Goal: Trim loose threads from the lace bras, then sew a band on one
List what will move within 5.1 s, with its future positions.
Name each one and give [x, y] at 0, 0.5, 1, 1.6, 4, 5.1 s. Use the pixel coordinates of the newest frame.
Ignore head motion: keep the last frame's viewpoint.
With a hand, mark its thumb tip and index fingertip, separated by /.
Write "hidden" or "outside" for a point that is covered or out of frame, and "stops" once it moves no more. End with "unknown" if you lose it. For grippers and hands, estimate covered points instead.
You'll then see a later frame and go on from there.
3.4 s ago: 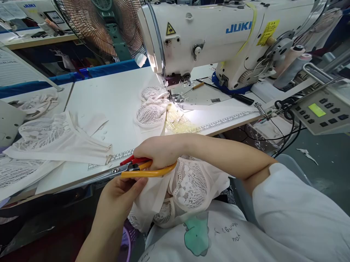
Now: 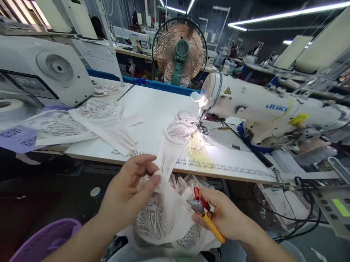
scissors with yellow and red handles: [203, 211] [215, 173] [207, 172] [201, 192] [193, 173] [180, 181]
pale pink lace bra: [166, 191] [189, 198] [180, 196] [177, 197] hidden hidden
pale pink lace bra: [104, 122] [104, 122] [104, 122] [104, 122] [145, 150] [140, 174]
left hand: [159, 177]/[155, 160] [190, 182]/[189, 168] [189, 178]/[184, 186] [185, 174]/[178, 180] unknown
right hand: [194, 216]/[201, 212] [194, 183]/[201, 177] [195, 190]/[197, 181] [190, 214]/[203, 200] [176, 188]/[185, 186] [176, 191]/[181, 181]

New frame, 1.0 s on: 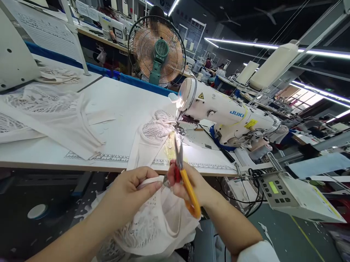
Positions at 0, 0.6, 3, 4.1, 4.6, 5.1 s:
scissors with yellow and red handles: [181, 172] [175, 193] [168, 174] [153, 185] [77, 234] [138, 170]
pale pink lace bra: [57, 116] [57, 116] [118, 155] [109, 183] [105, 200] [118, 199]
left hand: [163, 180]/[157, 189] [159, 176]/[152, 184] unknown
right hand: [169, 192]/[171, 182] [163, 218]/[178, 201] [149, 192]/[159, 189] [149, 196]/[155, 185] outside [142, 178]/[150, 174]

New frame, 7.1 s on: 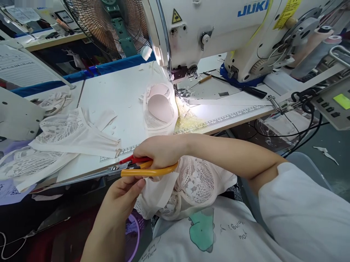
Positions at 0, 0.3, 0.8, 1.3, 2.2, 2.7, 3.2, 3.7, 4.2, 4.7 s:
scissors with yellow and red handles: [133, 168] [159, 154] [164, 192] [184, 172] [220, 132] [179, 173] [200, 180] [207, 146] [201, 146] [192, 162]
pale pink lace bra: [157, 189] [148, 180] [144, 188] [150, 188] [166, 185] [163, 184] [161, 198] [171, 190] [176, 184] [167, 181]
left hand: [147, 180]/[146, 176] [137, 181]/[138, 182] [134, 186]/[134, 195] [139, 187]/[140, 191] [151, 190]/[153, 191] [140, 196]/[152, 185] [123, 194]/[127, 195] [173, 165]/[152, 128] [182, 161]/[184, 165] [169, 158]/[165, 172]
right hand: [147, 173]/[148, 164] [154, 183]/[165, 165] [164, 225]/[184, 201] unknown

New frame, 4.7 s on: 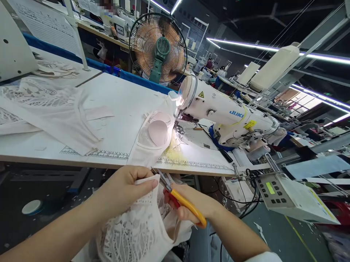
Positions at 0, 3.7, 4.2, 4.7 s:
scissors with yellow and red handles: [174, 194] [137, 166] outside [137, 196]
pale pink lace bra: [55, 113] [85, 198] [102, 199] [108, 229]
right hand: [180, 219]/[169, 205] [113, 192]/[130, 178] outside [143, 211]/[152, 204]

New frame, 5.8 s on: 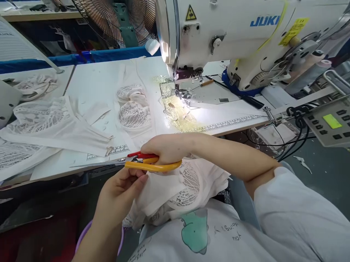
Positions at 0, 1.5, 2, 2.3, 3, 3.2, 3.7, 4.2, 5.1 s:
scissors with yellow and red handles: [137, 162] [178, 186] [164, 188] [170, 177] [217, 134] [213, 137] [178, 174] [200, 183] [213, 138]
pale pink lace bra: [156, 186] [146, 191] [140, 194] [147, 192] [159, 187] [163, 190] [159, 191] [152, 198] [175, 191]
left hand: [147, 176]/[143, 178] [139, 182]/[136, 185] [137, 181]/[132, 189] [141, 183]/[139, 188] [142, 184]/[142, 182] [148, 187]/[149, 190] [151, 195]/[144, 196] [118, 187]/[106, 171] [184, 164]/[182, 161]
right hand: [154, 170]/[154, 164] [178, 212]/[193, 193] [160, 220]/[183, 194] [162, 198]/[180, 185] [205, 152]/[205, 146] [205, 149]/[207, 143] [186, 180]/[195, 175] [198, 191]/[206, 187] [183, 162]/[197, 152]

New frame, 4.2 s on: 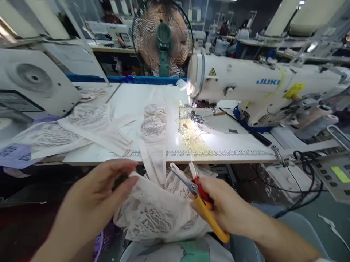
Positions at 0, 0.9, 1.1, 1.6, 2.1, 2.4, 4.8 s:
scissors with yellow and red handles: [200, 198] [217, 158] [208, 159] [195, 181] [198, 183] [202, 177] hidden
pale pink lace bra: [159, 196] [179, 195] [176, 192] [166, 190] [166, 190] [164, 191] hidden
left hand: [138, 177]/[133, 164] [190, 174]/[188, 172] [188, 170]/[186, 181] [179, 167]/[174, 176] [178, 173]/[174, 175] [175, 167]/[168, 176] unknown
right hand: [197, 206]/[204, 202] [190, 171]/[202, 166] [184, 174]/[195, 165] [199, 207]/[196, 193] [188, 201]/[202, 192] [190, 187]/[204, 186] unknown

